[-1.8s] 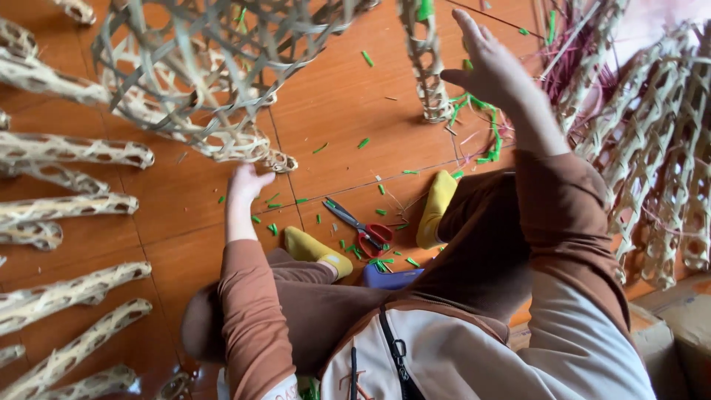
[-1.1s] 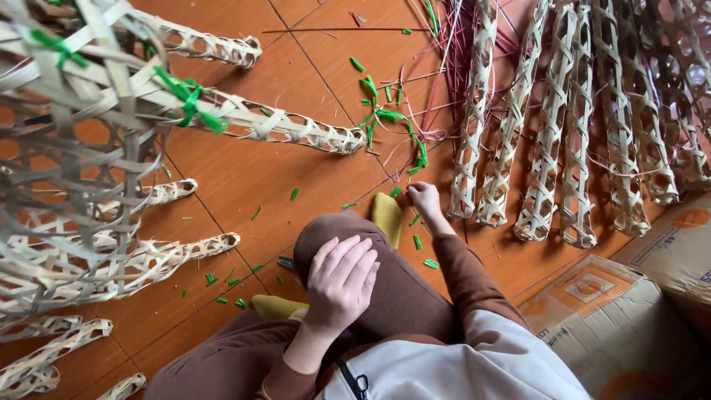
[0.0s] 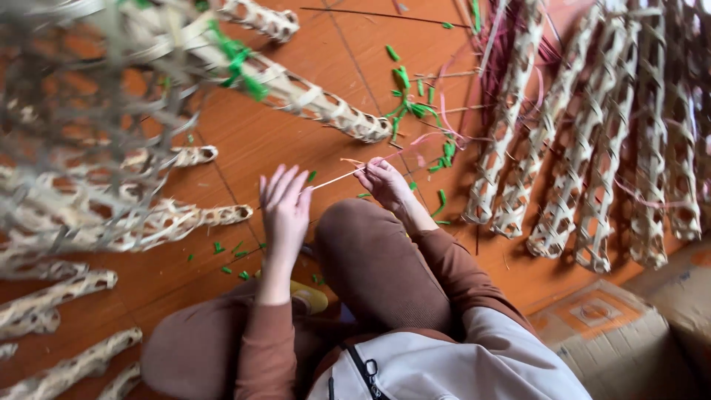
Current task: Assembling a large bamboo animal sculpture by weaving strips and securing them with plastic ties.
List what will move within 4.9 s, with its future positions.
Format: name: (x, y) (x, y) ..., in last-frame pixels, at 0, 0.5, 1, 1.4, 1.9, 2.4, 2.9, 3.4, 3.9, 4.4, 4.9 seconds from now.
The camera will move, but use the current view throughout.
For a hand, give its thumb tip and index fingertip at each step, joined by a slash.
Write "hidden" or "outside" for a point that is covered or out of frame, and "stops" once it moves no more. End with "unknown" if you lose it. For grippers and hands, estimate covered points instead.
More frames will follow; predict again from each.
woven bamboo animal sculpture with legs and green ties: (94, 89) (94, 89) (94, 89) (94, 89) (94, 89) (94, 89) (94, 89) (94, 89) (94, 89) (108, 93) outside
thin bamboo strip: (342, 177) (304, 173) (259, 189) (268, 192) (275, 191) (278, 186) (284, 188) (287, 210) (257, 184) (253, 180) (174, 170)
left hand: (310, 188)/(307, 176) (254, 198)/(254, 200) (238, 201)/(240, 202) (261, 195)/(264, 195) (271, 191)/(277, 188) (274, 189)/(281, 181) (282, 196)/(287, 192) (275, 221)/(283, 230) (252, 193)/(258, 192) (245, 188)/(254, 187) (171, 185)/(170, 175)
right hand: (369, 163)/(371, 163) (399, 153)/(401, 157) (283, 183)/(279, 182) (271, 194)/(273, 195) (269, 197)/(270, 196) (271, 195)/(275, 196) (281, 198)/(285, 196) (299, 206)/(299, 209) (342, 109)/(358, 102) (305, 106)/(313, 64) (244, 165)/(264, 127)

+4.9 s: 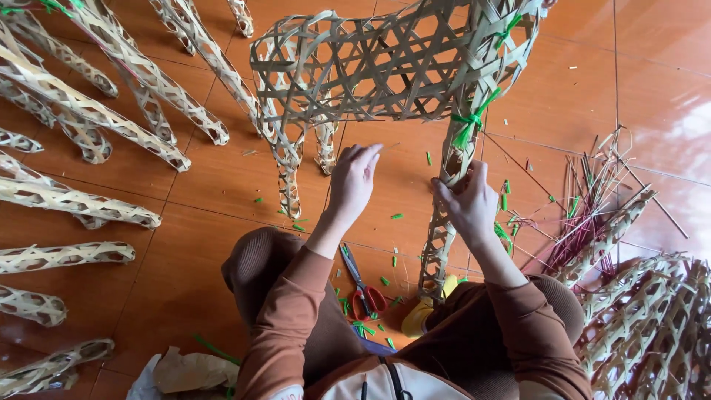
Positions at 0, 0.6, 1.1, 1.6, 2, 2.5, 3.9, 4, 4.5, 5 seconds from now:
woven bamboo animal sculpture with legs and green ties: (394, 67) (385, 59) (388, 56) (387, 57) (389, 55) (395, 50) (410, 76) (412, 75) (410, 76) (407, 74)
thin bamboo strip: (387, 147) (382, 122) (378, 127) (382, 125) (374, 127) (394, 113) (419, 141) (420, 144) (423, 145) (430, 140)
left hand: (377, 154)/(383, 148) (401, 121)/(402, 120) (400, 118)/(400, 120) (400, 122)/(402, 122) (405, 111)/(406, 112) (412, 111)/(412, 112) (432, 137)/(428, 135) (434, 139)/(429, 137) (429, 130)/(425, 129) (427, 130)/(422, 136)
right hand: (433, 179)/(465, 168) (430, 179)/(461, 169) (429, 179)/(458, 166) (429, 180)/(457, 165) (431, 181)/(458, 164) (430, 184)/(454, 172) (420, 167)/(422, 151) (410, 156)/(417, 141) (401, 159)/(400, 157) (406, 155)/(405, 156)

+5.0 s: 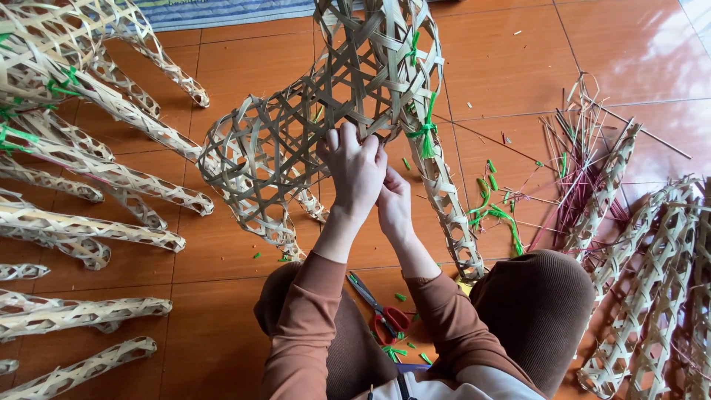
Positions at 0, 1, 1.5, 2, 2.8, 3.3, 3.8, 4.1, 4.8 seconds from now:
woven bamboo animal sculpture with legs and green ties: (328, 111) (366, 74) (348, 98) (337, 120) (338, 116) (340, 116) (346, 120) stops
thin bamboo strip: (383, 153) (397, 147) (392, 149) (387, 151) (351, 171) (343, 173) stops
left hand: (378, 145)/(374, 152) (393, 144)/(392, 149) (396, 143)/(391, 151) (379, 151)/(386, 147) (328, 178)/(332, 157) (328, 174)/(334, 157) (330, 178)/(338, 162) stops
right hand: (367, 174)/(365, 176) (384, 166)/(385, 165) (382, 162)/(388, 161) (378, 163)/(389, 158) (363, 164)/(378, 156) (350, 172)/(350, 174) (352, 172)/(352, 172) (354, 172)/(355, 171) (348, 176)/(351, 179)

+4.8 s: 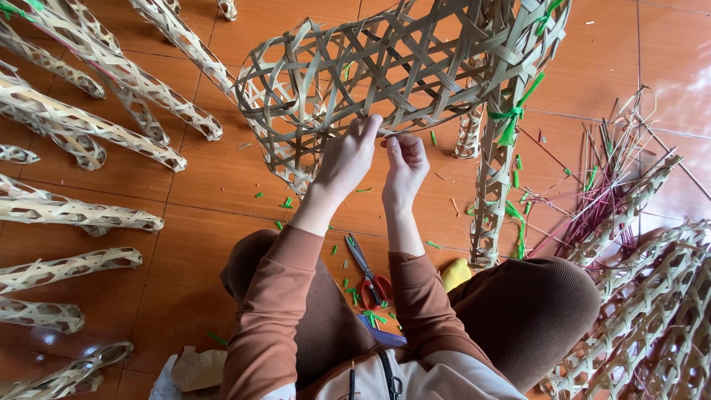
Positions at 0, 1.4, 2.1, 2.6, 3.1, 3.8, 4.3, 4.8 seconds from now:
woven bamboo animal sculpture with legs and green ties: (400, 72) (405, 71) (474, 16) (453, 38) (459, 27) (473, 43) (432, 60) (412, 82)
left hand: (369, 133)/(379, 119) (383, 132)/(383, 129) (391, 170)/(393, 126) (379, 158)/(363, 114) (377, 166)/(368, 124) (382, 152)/(375, 130) (376, 159)/(364, 126) (355, 165)/(324, 99)
right hand: (391, 136)/(392, 139) (499, 155)/(545, 107) (391, 134)/(416, 111) (474, 135)/(509, 103) (459, 160)/(484, 137) outside (535, 52)/(530, 45) (457, 62)/(486, 28)

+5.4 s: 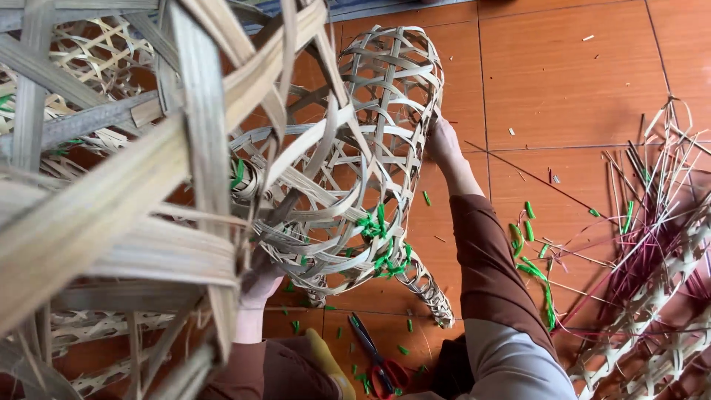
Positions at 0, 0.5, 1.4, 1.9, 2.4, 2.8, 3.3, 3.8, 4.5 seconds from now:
woven bamboo animal sculpture with legs and green ties: (355, 178) (357, 171) (358, 160) (346, 123) (217, 24) (152, 45) (163, 74) (163, 74) hidden
left hand: (291, 265)/(273, 219) (297, 259)/(288, 223) (312, 259)/(297, 229) (321, 299)/(309, 270) (347, 353)/(350, 323) (346, 332)/(358, 311) (329, 334)/(343, 311) (342, 340)/(341, 335) outside
right hand: (421, 131)/(425, 118) (426, 145)/(441, 113) (389, 262)/(398, 223) (378, 232)/(384, 214) (252, 92)/(241, 57) (194, 101)/(184, 72) (216, 128)/(235, 94) (492, 211)/(494, 201) outside

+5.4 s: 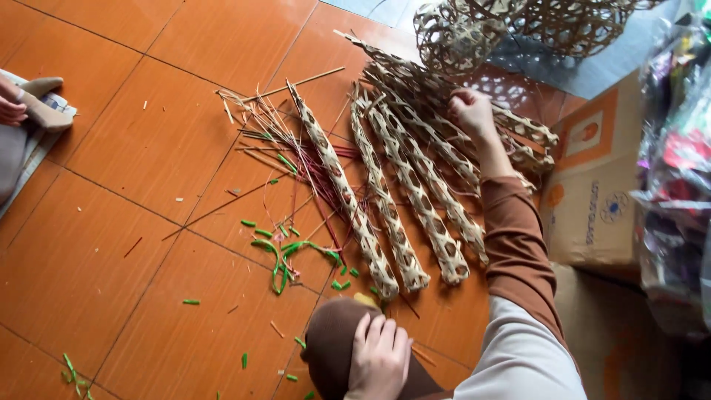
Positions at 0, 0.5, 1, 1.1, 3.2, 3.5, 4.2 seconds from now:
legless woven bamboo body frame: (511, 22) (494, 35) (513, 15) (530, 12) hidden (425, 152) (204, 305)
left hand: (408, 339)/(401, 332) (402, 314)/(400, 311) (404, 291)/(401, 288) (401, 294)/(396, 292) outside outside outside
right hand: (453, 102)/(448, 94) (467, 42)/(491, 8) (516, 56)/(510, 50) (529, 53)/(527, 55) unknown

